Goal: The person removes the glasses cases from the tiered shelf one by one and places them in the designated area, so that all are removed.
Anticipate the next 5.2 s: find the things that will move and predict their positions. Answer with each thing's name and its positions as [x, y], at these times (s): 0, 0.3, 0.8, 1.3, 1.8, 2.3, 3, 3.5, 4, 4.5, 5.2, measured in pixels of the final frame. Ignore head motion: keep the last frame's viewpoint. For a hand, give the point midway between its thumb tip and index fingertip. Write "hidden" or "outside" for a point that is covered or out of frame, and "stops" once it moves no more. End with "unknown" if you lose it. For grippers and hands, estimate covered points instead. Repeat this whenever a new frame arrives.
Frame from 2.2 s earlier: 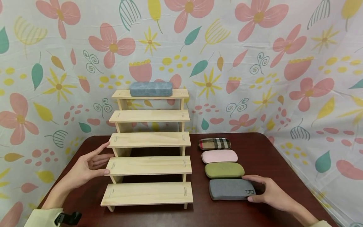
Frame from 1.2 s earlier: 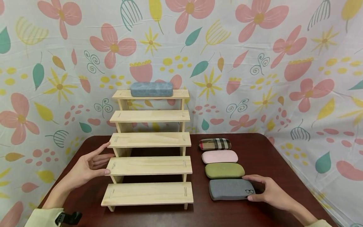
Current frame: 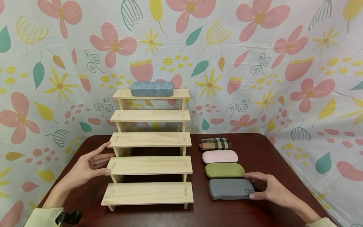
light blue glasses case: [152, 89] [152, 89] [152, 89] [152, 89] [152, 89] [152, 89] [152, 89] [152, 89] [152, 89] [153, 88] [159, 90]
right hand: [252, 184] [253, 175] [241, 160] [230, 149] [218, 131] [204, 113] [191, 94] [182, 88] [175, 88] [174, 87] [180, 88]

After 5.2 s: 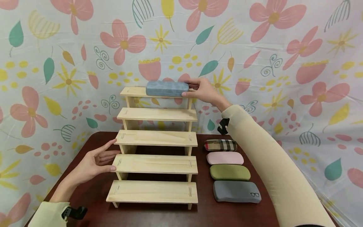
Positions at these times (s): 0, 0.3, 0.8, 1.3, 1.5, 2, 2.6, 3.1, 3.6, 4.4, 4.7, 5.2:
light blue glasses case: [167, 89] [167, 89] [168, 89] [171, 90] [174, 91] [181, 97] [194, 108] [210, 117] [225, 127] [245, 139] [253, 143] [264, 151]
right hand: [188, 88] [185, 87] [183, 87] [186, 88] [189, 89] [198, 95] [211, 105] [226, 115] [242, 125] [261, 137] [269, 142] [281, 150]

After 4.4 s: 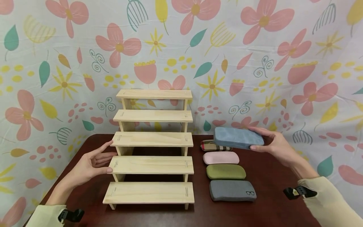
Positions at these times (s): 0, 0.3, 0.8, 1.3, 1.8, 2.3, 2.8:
light blue glasses case: [239, 139] [247, 143] [258, 150] [264, 156] [267, 162] [267, 164] [265, 165]
right hand: [254, 136] [263, 141] [275, 148] [279, 153] [280, 159] [280, 162] [278, 164]

